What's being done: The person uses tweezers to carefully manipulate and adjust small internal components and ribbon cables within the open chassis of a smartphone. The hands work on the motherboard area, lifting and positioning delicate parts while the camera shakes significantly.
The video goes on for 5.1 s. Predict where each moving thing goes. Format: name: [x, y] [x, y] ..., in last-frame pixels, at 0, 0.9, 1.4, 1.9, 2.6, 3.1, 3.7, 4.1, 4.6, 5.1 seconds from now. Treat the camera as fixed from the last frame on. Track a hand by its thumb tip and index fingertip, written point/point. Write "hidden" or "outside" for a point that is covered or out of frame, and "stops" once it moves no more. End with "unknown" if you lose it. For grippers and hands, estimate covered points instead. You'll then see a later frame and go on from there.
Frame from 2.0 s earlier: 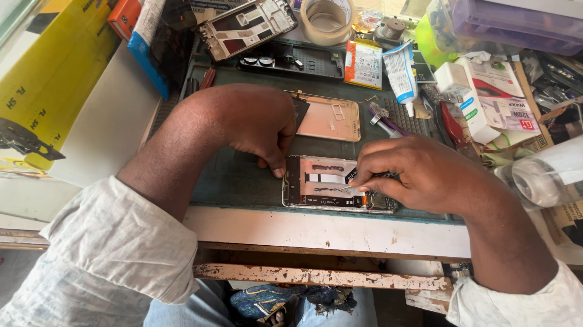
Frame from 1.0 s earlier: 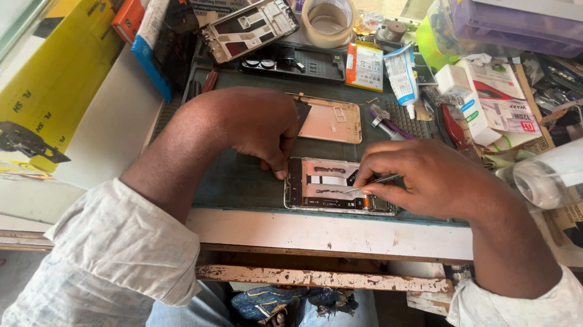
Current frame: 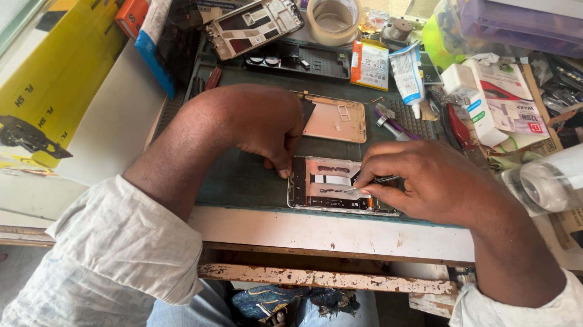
right hand: [369, 197]/[361, 184] [362, 196]/[357, 186] [367, 194]/[361, 182] [361, 195]/[358, 185] [365, 195]/[357, 183] [357, 193]/[354, 186] [366, 189]/[359, 176] [363, 197]/[353, 186] [360, 194]/[353, 186] [358, 192]/[349, 187]

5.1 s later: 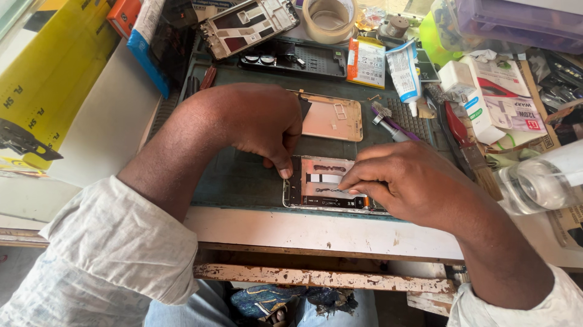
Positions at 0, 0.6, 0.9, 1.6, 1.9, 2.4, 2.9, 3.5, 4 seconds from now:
metal tweezers: [363, 186] [366, 173] [359, 166] [376, 153] [374, 156] [371, 171] [393, 181] [387, 178] [386, 180]
left hand: [285, 176]/[274, 164] [289, 176]/[279, 160] [318, 182]/[322, 161] [300, 165]/[279, 155] [281, 175]/[268, 161] [287, 166]/[265, 160] [286, 171]/[271, 160] stops
right hand: [355, 192]/[346, 187] [354, 182]/[351, 172] [347, 175]/[346, 163] [363, 168]/[366, 149] [359, 174]/[359, 154] [372, 183]/[351, 170] [381, 198]/[371, 182] [375, 190]/[370, 182] [376, 193]/[372, 180]

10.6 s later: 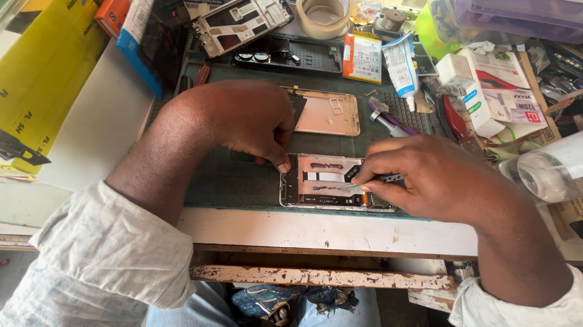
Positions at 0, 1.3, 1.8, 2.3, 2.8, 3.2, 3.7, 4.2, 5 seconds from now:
metal tweezers: [373, 181] [373, 181] [375, 182] [368, 182] [364, 183] [367, 183] [361, 184] [367, 183] [362, 183]
right hand: [368, 195]/[361, 182] [372, 194]/[361, 183] [372, 194]/[366, 185] [367, 196]/[357, 183] [359, 194]/[355, 185] [362, 198]/[355, 185] [355, 194]/[350, 185] [365, 195]/[354, 185] [360, 193]/[352, 183]

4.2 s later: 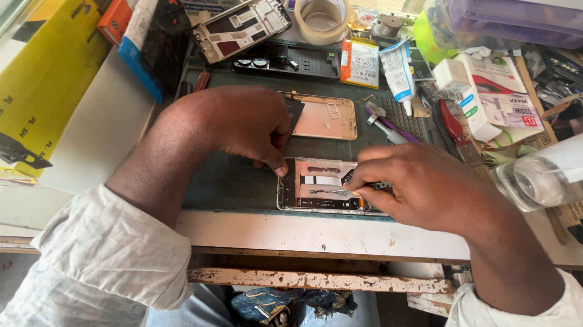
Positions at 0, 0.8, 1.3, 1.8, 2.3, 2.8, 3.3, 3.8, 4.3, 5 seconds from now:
metal tweezers: [363, 187] [358, 187] [361, 187] [360, 186] [359, 187] [364, 187] [360, 187] [356, 189] [379, 189] [357, 162]
left hand: [280, 173]/[266, 161] [282, 175]/[265, 161] [279, 174]/[264, 162] [281, 175]/[265, 162] [277, 174]/[265, 162] [278, 175]/[265, 162] [279, 175]/[266, 163] [279, 175]/[265, 162] [304, 177]/[299, 160] [305, 179]/[305, 162]
right hand: [361, 198]/[351, 189] [356, 197]/[348, 187] [356, 200]/[352, 189] [358, 198]/[348, 188] [355, 198]/[348, 189] [357, 198]/[352, 188] [356, 198]/[347, 187] [351, 198]/[347, 192] [378, 204]/[373, 191] [346, 176]/[348, 160]

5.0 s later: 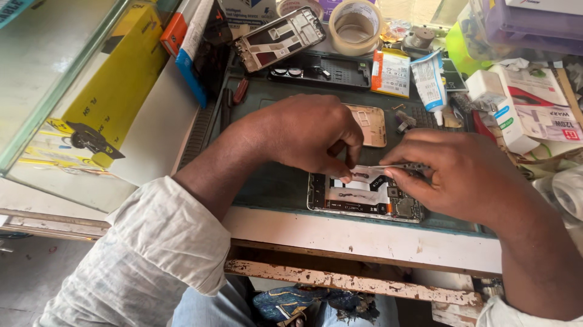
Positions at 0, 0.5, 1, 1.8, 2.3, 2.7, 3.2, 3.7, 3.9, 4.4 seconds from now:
metal tweezers: [396, 167] [394, 164] [397, 174] [388, 191] [393, 185] [384, 191] [384, 192] [383, 191] [379, 192] [374, 192]
left hand: [346, 180]/[346, 165] [361, 173]/[363, 159] [350, 162]/[336, 149] [328, 187]/[324, 161] stops
right hand: [386, 180]/[387, 165] [384, 177]/[384, 162] [388, 185]/[376, 172] [380, 203]/[375, 190] [384, 197]/[379, 182] [377, 201]/[373, 189] [376, 202]/[372, 190] [375, 201]/[375, 191] [374, 202]/[370, 189] [367, 201]/[366, 190]

